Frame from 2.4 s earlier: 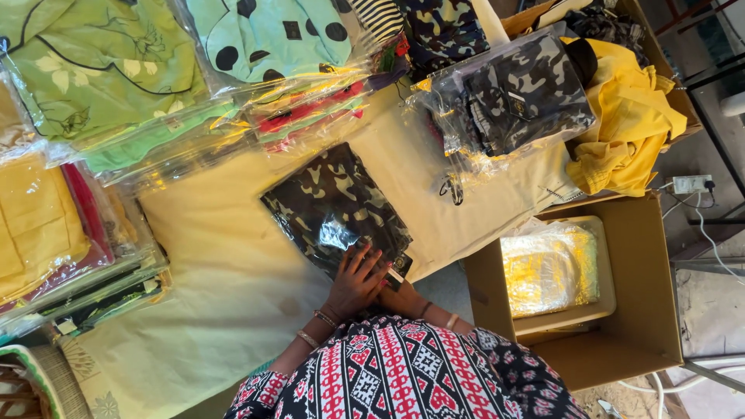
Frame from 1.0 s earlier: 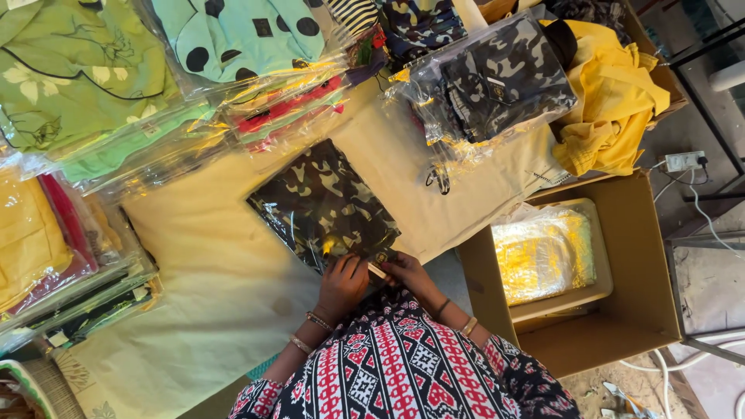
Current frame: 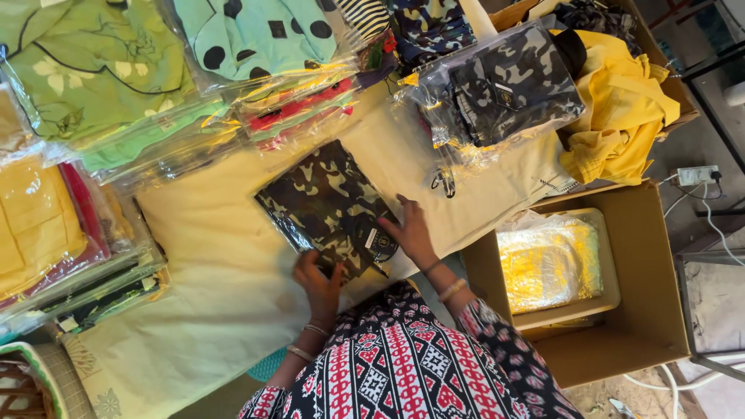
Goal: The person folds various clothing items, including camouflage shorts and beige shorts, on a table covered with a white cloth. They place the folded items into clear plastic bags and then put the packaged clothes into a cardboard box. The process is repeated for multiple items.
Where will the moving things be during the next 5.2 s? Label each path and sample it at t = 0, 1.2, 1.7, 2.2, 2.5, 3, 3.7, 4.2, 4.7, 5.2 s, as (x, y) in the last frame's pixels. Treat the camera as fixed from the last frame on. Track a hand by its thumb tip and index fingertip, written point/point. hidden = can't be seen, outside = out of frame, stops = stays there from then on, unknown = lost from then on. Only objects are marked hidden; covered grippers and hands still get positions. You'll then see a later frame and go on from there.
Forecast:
bagged camouflage shorts: (328, 212) (355, 205) (548, 100) (535, 118) (525, 118) (522, 131) stops
clear plastic bag: hidden hidden hidden hidden hidden hidden hidden (515, 311) (530, 321) (624, 356)
left hand: (343, 266)/(328, 256) (320, 258)/(306, 217) (474, 105)/(497, 46) (507, 150)/(503, 110) (501, 150)/(495, 111) (493, 189)/(507, 156) (421, 245)/(431, 218) (394, 273)/(398, 248) (397, 274)/(402, 250) (406, 265)/(416, 240)
right hand: (383, 218)/(399, 195) (400, 238)/(409, 209) (520, 161)/(547, 151) (508, 172)/(512, 168) (531, 160)/(544, 160) (527, 194)/(532, 190) (491, 336)/(489, 338) (491, 339)/(496, 353) (531, 349)/(531, 351) (645, 367)/(634, 359)

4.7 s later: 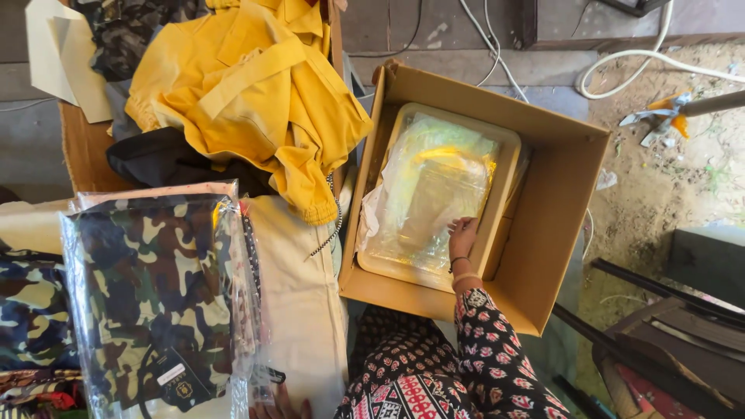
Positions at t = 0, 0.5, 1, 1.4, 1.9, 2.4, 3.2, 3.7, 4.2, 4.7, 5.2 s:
clear plastic bag: (433, 204) (464, 236) (228, 392) outside outside (197, 415) outside outside stops
left hand: (304, 386)/(280, 371) (287, 397)/(261, 381) outside/(216, 410) outside outside outside outside outside outside outside outside
right hand: (461, 218)/(463, 218) (486, 220)/(474, 225) (226, 380)/(245, 391) outside/(188, 418) (237, 371)/(220, 356) (267, 377)/(235, 358) (235, 404)/(207, 417) (251, 405)/outside outside outside outside

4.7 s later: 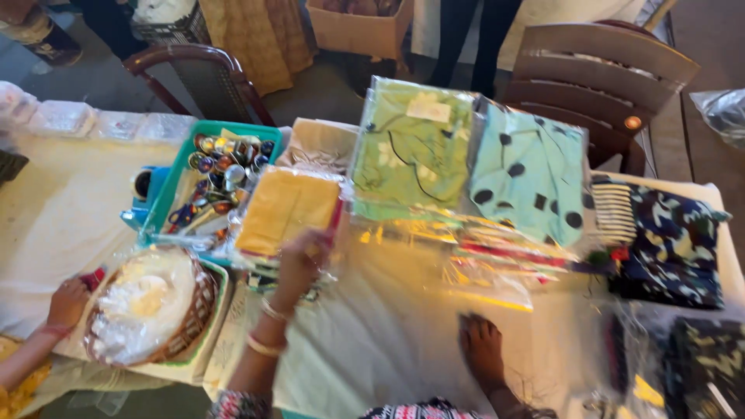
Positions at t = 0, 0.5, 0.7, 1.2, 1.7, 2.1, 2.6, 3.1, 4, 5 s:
clear plastic bag: (489, 320) (489, 320) (489, 320) (489, 320) (489, 320) (489, 320) (489, 320) (489, 320) (458, 327) (474, 336)
folded beige shorts: (320, 145) (320, 145) (333, 125) (327, 132) (288, 2) (430, 296) (430, 326) (448, 336) (555, 411) outside
left hand: (326, 250)/(330, 236) (327, 110)/(335, 100) (338, 129)/(353, 115) (332, 136)/(340, 131) (278, 46)/(285, 43) (389, 284)/(388, 269) (400, 331)/(396, 305) (433, 356)/(435, 322) (451, 391)/(452, 371) (465, 367)/(468, 352)
right hand: (461, 333)/(466, 316) (446, 347)/(449, 331) (445, 352)/(446, 337) (451, 353)/(451, 337) (445, 326)/(449, 307) (431, 321)/(430, 301) (458, 325)/(453, 313) (439, 341)/(457, 320) outside/(577, 400) outside/(507, 417)

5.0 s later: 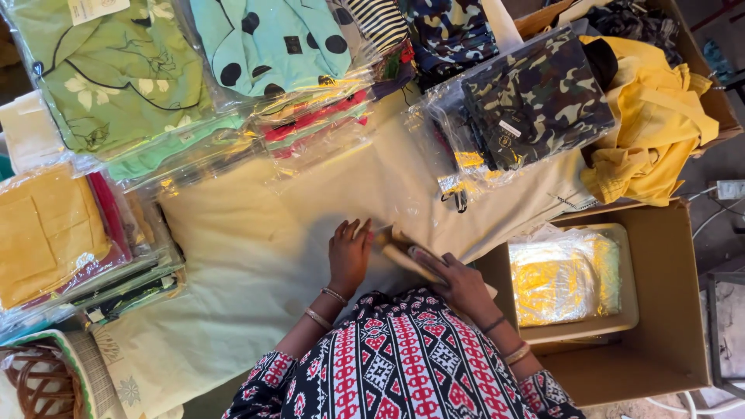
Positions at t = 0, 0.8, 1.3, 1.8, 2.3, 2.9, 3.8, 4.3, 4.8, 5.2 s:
clear plastic bag: (367, 204) (358, 195) (367, 200) (371, 201) (381, 210) (386, 206) (382, 201) (376, 199) (379, 199) (390, 201)
folded beige shorts: (421, 258) (364, 193) (374, 198) (378, 206) (396, 219) (396, 218) (393, 242) (375, 226) (383, 222) (387, 206)
left hand: (369, 234)/(368, 220) (407, 266)/(408, 244) (405, 271)/(409, 249) (397, 277)/(400, 249) (348, 246)/(344, 231) (373, 253)/(369, 244) (364, 225)/(351, 210) (323, 232)/(315, 231) (357, 242)/(354, 232) (359, 229)/(356, 225)
right hand: (431, 288)/(415, 253) (366, 215)/(369, 181) (403, 213)/(403, 187) (407, 216)/(417, 192) (419, 223)/(423, 216) (424, 221)/(426, 214) (419, 253)/(422, 215) (425, 259)/(426, 238) (419, 261)/(426, 235) (438, 262)/(452, 248)

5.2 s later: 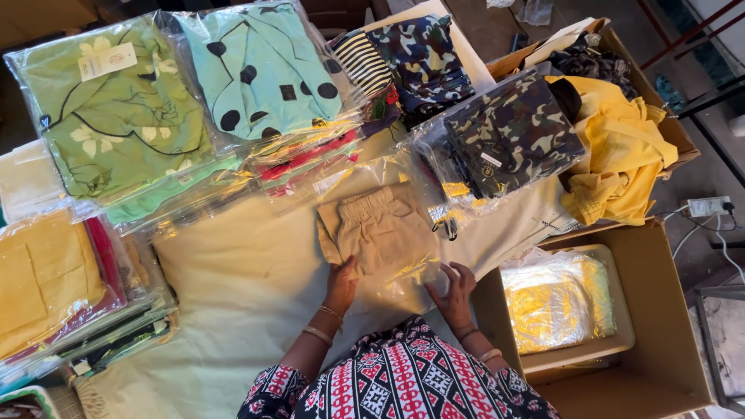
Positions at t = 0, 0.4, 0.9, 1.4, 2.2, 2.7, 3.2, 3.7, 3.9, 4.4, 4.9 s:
clear plastic bag: (378, 227) (382, 228) (379, 227) (374, 227) (384, 231) (353, 234) (382, 250) (463, 325) (500, 339) outside outside
folded beige shorts: (376, 233) (376, 225) (375, 224) (369, 224) (335, 254) (263, 284) (295, 273) (295, 273) (295, 273) (295, 273) hidden
beige plastic tray of bags: (566, 306) (566, 306) (566, 306) (566, 306) (566, 306) (566, 306) (566, 306) (566, 306) (566, 306) (566, 306) (591, 355)
left hand: (349, 256)/(346, 253) (336, 248)/(330, 241) (351, 269)/(347, 270) (337, 252)/(311, 245) (299, 276)/(289, 266) (217, 301)/(206, 291) (354, 301)/(346, 247) (426, 343)/(455, 338) (470, 361)/(505, 371) (513, 368)/(530, 372) (549, 400)/(553, 408)
right hand: (428, 284)/(441, 269) (434, 276)/(436, 266) (424, 261)/(433, 241) (387, 286)/(388, 281) (438, 251)/(433, 253) (402, 252)/(411, 235) (402, 296)/(396, 286) (477, 377)/(498, 352) (499, 403)/(521, 369) outside outside

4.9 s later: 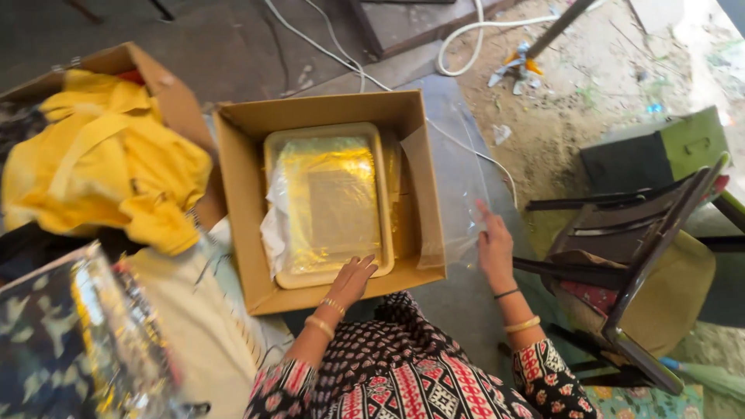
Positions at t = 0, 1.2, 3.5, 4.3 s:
clear plastic bag: (448, 192) (403, 198) hidden hidden
clear plastic bag: hidden hidden (421, 142) (367, 225)
left hand: (366, 274)/(376, 267) (395, 250)/(396, 246) (310, 349)/(290, 337) (283, 328)/(251, 310)
right hand: (486, 235)/(479, 201) (425, 244)/(418, 218) (425, 161)/(425, 162) (395, 180)/(390, 172)

